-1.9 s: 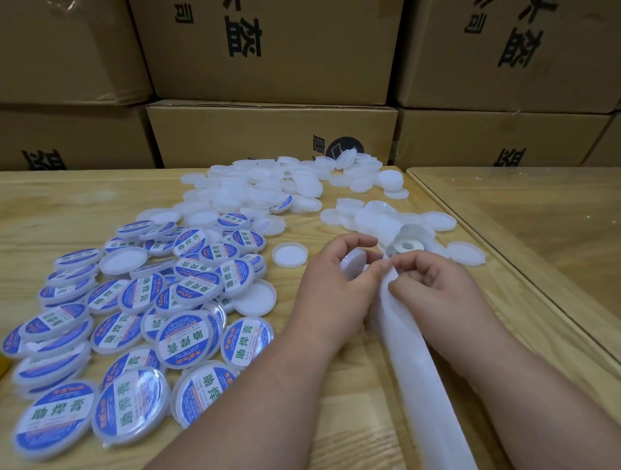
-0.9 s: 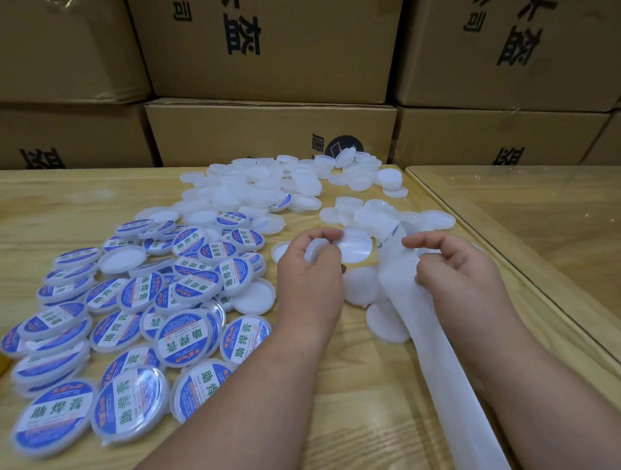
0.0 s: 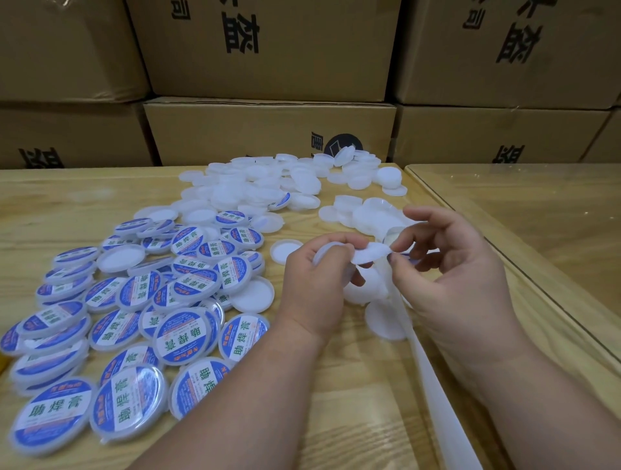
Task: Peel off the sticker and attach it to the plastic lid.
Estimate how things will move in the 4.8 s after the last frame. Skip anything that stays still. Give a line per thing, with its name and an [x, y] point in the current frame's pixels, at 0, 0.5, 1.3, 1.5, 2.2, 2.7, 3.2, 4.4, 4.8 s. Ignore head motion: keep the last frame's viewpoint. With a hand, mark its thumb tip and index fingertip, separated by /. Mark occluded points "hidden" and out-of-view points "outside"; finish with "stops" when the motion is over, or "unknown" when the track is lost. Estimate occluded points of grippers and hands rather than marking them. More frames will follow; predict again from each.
round white plastic lid: [332, 257] [335, 263] [352, 257] [354, 257] [354, 258] [354, 257] [351, 255] [333, 240] [292, 229]
round blue printed sticker: [372, 253] [387, 234] [360, 259] [358, 259] [359, 258] [359, 257] [352, 255] [334, 239] [292, 229]
left hand: [348, 252]/[370, 248] [316, 244]/[349, 218] [346, 251]/[366, 233] [347, 243]/[367, 234] [353, 224]/[374, 230] [353, 224]/[372, 231] [360, 237]/[367, 230] [314, 215]/[349, 236] [319, 222]/[328, 219]
right hand: [392, 259]/[403, 212] [404, 245]/[414, 214] [382, 259]/[389, 235] [382, 258]/[388, 237] [385, 258]/[390, 241] [384, 260]/[391, 241] [393, 260]/[391, 239] [413, 243]/[402, 239] [414, 244]/[402, 240]

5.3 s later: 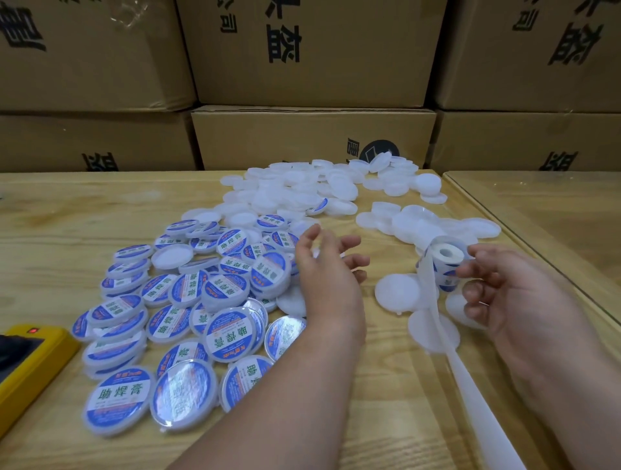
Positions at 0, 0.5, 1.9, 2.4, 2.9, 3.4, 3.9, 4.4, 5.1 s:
sticker roll with long white backing strip: [441, 331] [460, 334] [500, 305] [542, 386] [521, 374] [514, 369] [519, 362] [528, 356] [519, 348]
round blue printed sticker: hidden hidden hidden [541, 394] [522, 385] [513, 369] [518, 361] [523, 347] [513, 332]
round blue printed sticker: hidden hidden hidden hidden [499, 332] [493, 320] [498, 313] [505, 299] [499, 287]
left hand: [327, 231]/[326, 222] [428, 289]/[453, 290] unknown
right hand: [477, 257]/[464, 250] [471, 268]/[451, 262] [503, 279]/[492, 293] [480, 259]/[481, 283] [495, 288]/[510, 296] [480, 274]/[483, 287] [496, 270]/[492, 274] [499, 261]/[490, 268] [503, 245]/[486, 254]

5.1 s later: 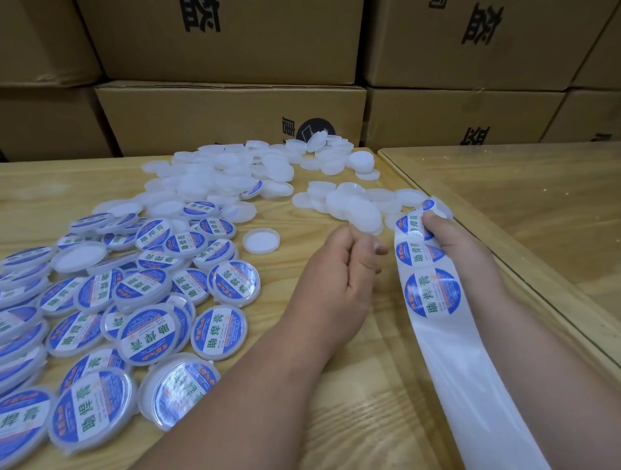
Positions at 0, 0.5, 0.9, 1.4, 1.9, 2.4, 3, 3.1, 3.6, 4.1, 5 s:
sticker roll with long white backing strip: [436, 306] [428, 311] [408, 311] [423, 310] [422, 312] [412, 311] [413, 307] [412, 308] [406, 313] stops
round white plastic lid: hidden [379, 280] [356, 262] [370, 273] [370, 276] [336, 254] [321, 246] [326, 247] [325, 255] [331, 249] [347, 251]
round blue printed sticker: [432, 293] [425, 306] [402, 289] [413, 284] [410, 289] [379, 261] [352, 236] [356, 238] [375, 234] [381, 232] [357, 256]
round blue printed sticker: [419, 253] [415, 259] hidden hidden hidden hidden [405, 282] [402, 282] [394, 286] stops
left hand: [373, 233]/[384, 249] [407, 274]/[409, 243] [377, 255]/[393, 246] [430, 293]/[410, 255] [412, 279]/[408, 263] [373, 245]/[364, 251] [344, 228]/[341, 226] [345, 231]/[346, 229] [333, 241]/[334, 212] [346, 233]/[351, 212] [336, 264]/[368, 223]
right hand: [420, 214]/[407, 224] [415, 212]/[400, 224] [398, 256]/[376, 254] [403, 253]/[390, 258] [403, 251]/[387, 261] [403, 258]/[417, 262] [415, 218]/[426, 211] [399, 220]/[415, 207] [390, 229]/[399, 214] [396, 228]/[402, 213] [375, 248]/[376, 227]

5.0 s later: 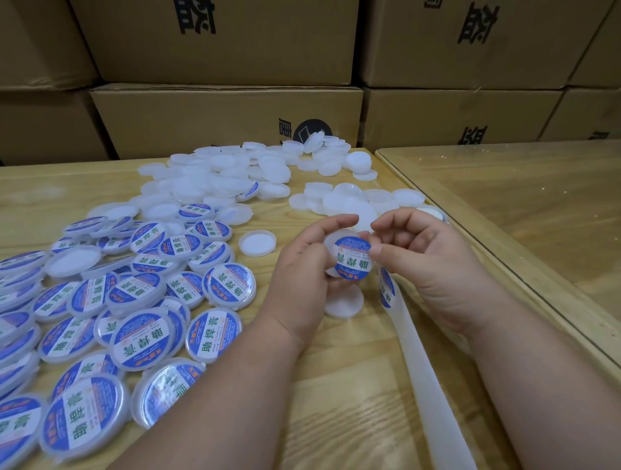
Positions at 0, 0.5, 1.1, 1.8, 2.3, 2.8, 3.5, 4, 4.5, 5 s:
sticker roll with long white backing strip: [401, 316] [401, 316] [401, 316] [401, 316] [401, 316] [391, 301] [398, 309] [411, 311] [400, 315] [393, 312]
round white plastic lid: [343, 252] [348, 256] [346, 257] [348, 257] [335, 247] [305, 244] [238, 228] [198, 269] stops
round blue printed sticker: [352, 258] [349, 256] [349, 257] [349, 257] [336, 247] [308, 244] [237, 228] [198, 267] stops
round blue printed sticker: [387, 289] [387, 289] [387, 289] [387, 289] [387, 289] [373, 282] [383, 296] [403, 297] [391, 282] [395, 279]
left hand: [331, 266]/[363, 224] [341, 255]/[367, 222] [349, 243]/[372, 223] [348, 242]/[373, 220] [353, 260]/[349, 211] [313, 207]/[341, 226] [245, 211]/[289, 209] [263, 208]/[273, 203] [402, 289]/[398, 254] [398, 270]/[389, 267]
right hand: [371, 249]/[372, 228] [370, 244]/[372, 228] [368, 248]/[372, 228] [370, 248]/[373, 228] [388, 230]/[378, 230] [415, 228]/[401, 231] [385, 235]/[404, 265] [394, 267]/[414, 285] [386, 260]/[389, 267] [387, 264]/[380, 247]

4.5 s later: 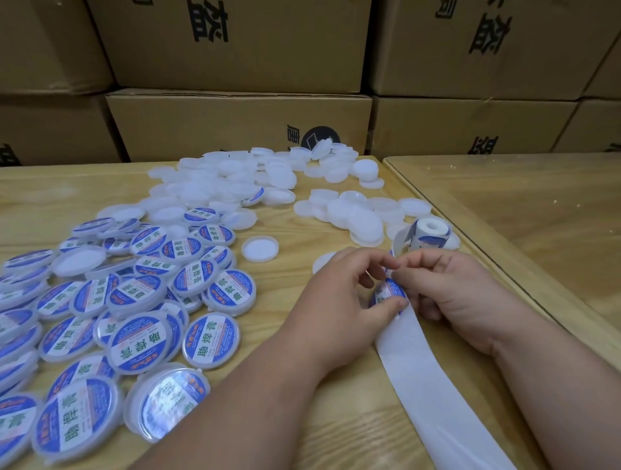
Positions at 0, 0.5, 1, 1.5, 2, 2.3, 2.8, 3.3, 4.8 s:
sticker roll with long white backing strip: [400, 329] [392, 326] [387, 324] [394, 327] [406, 336] [408, 333] [404, 337] [399, 332] [418, 322]
round blue printed sticker: [390, 296] [395, 294] [388, 297] [384, 310] [394, 297] [388, 287] [388, 297] hidden [373, 259]
left hand: [403, 301]/[400, 266] [400, 282]/[391, 278] [389, 274]/[385, 279] [386, 277]/[383, 277] [421, 310]/[371, 306] [401, 294]/[371, 299] [409, 305]/[378, 296] [399, 290]/[387, 281] [352, 236]/[370, 255]
right hand: [388, 271]/[391, 278] [389, 275]/[382, 257] [383, 291]/[378, 262] [386, 297]/[373, 276] [392, 292]/[378, 265] [394, 294]/[378, 266] [387, 291]/[376, 266] [384, 270]/[375, 270] [387, 262]/[388, 230]

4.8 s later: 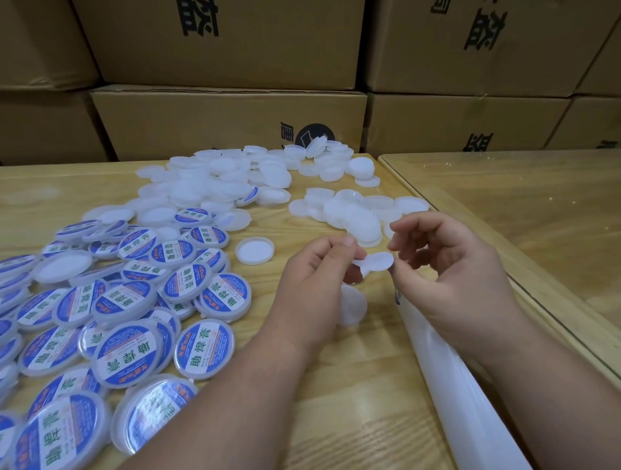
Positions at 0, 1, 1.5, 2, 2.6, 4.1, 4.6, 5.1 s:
sticker roll with long white backing strip: [419, 329] [419, 329] [419, 329] [419, 329] [419, 329] [419, 329] [417, 310] [410, 305]
round white plastic lid: [348, 305] [354, 296] [362, 277] [351, 269] [359, 268] [340, 256] [313, 241] [261, 228]
round blue printed sticker: [375, 262] [399, 235] [396, 235] [380, 248] [362, 266] [339, 255] [313, 241] [261, 228]
left hand: [351, 238]/[370, 257] [374, 286]/[332, 248] [368, 281]/[377, 266] [347, 265]/[373, 244] [351, 259]/[381, 238] [364, 254]/[351, 223] [314, 213]/[340, 218] [281, 217]/[305, 218]
right hand: [388, 264]/[389, 231] [412, 242]/[419, 222] [409, 244]/[415, 224] [400, 246]/[408, 215] [382, 259]/[387, 224] [408, 255]/[394, 245] [430, 246]/[419, 241] [435, 246]/[419, 236]

